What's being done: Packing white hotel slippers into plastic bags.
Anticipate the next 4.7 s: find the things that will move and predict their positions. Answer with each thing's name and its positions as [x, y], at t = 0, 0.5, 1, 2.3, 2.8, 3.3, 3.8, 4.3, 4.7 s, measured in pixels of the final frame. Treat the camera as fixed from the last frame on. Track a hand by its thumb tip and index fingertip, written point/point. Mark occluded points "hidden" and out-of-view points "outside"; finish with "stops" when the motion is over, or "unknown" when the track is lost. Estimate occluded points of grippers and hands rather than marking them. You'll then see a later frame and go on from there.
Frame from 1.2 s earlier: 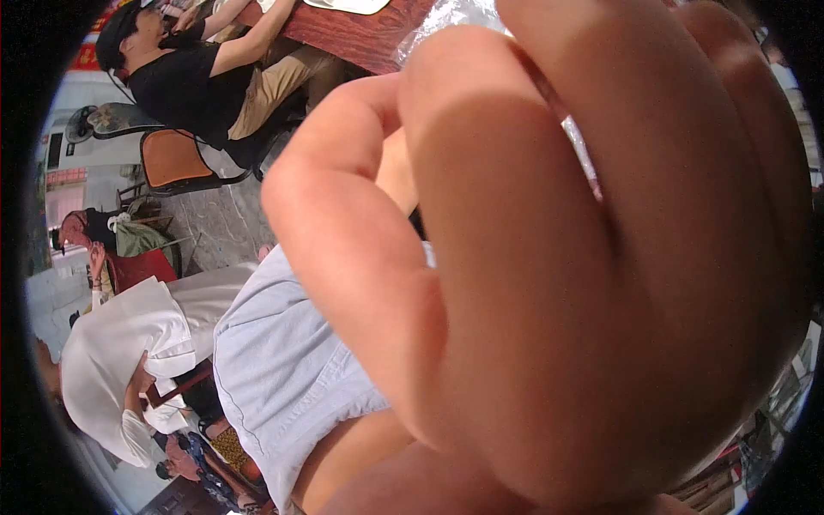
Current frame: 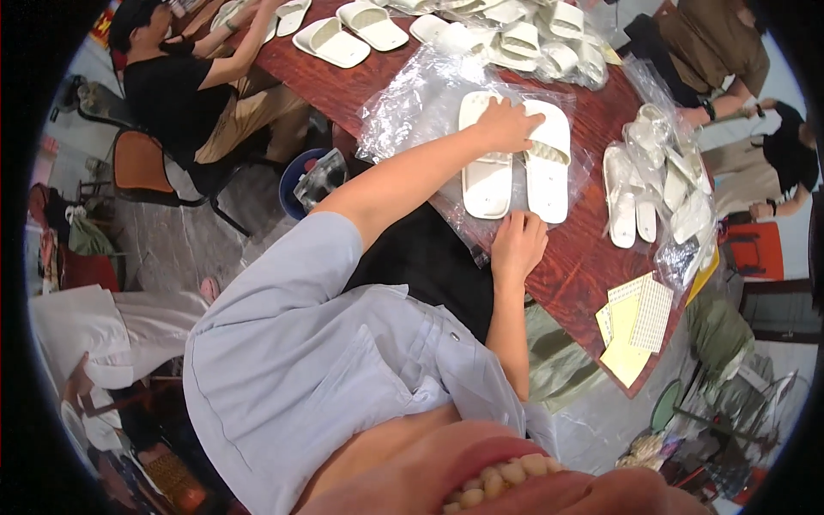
pair of white slippers: [515, 154] [458, 77] [327, 18] [348, 33] stops
pair of white slippers in a clear plastic bag: [630, 196] [630, 196] [630, 196] [630, 196] [631, 188] [636, 190] [646, 160] [585, 88] [395, 179]
left hand: [527, 146]/[543, 120] [474, 49]/[473, 31] [424, 10]/outside [507, 191]/[524, 181] [517, 201]/[535, 187] [516, 228]/[535, 192] [538, 237]/[542, 226] [547, 233]/[573, 216] [503, 250]/[530, 236]
right hand: [510, 220]/[515, 217] [514, 221]/[521, 210] [507, 227]/[517, 212] [553, 213]/[559, 205] [630, 199]/[640, 193] [634, 195]/[642, 189] [663, 174]/[669, 155] [566, 87]/[564, 73] [420, 150]/[416, 134]

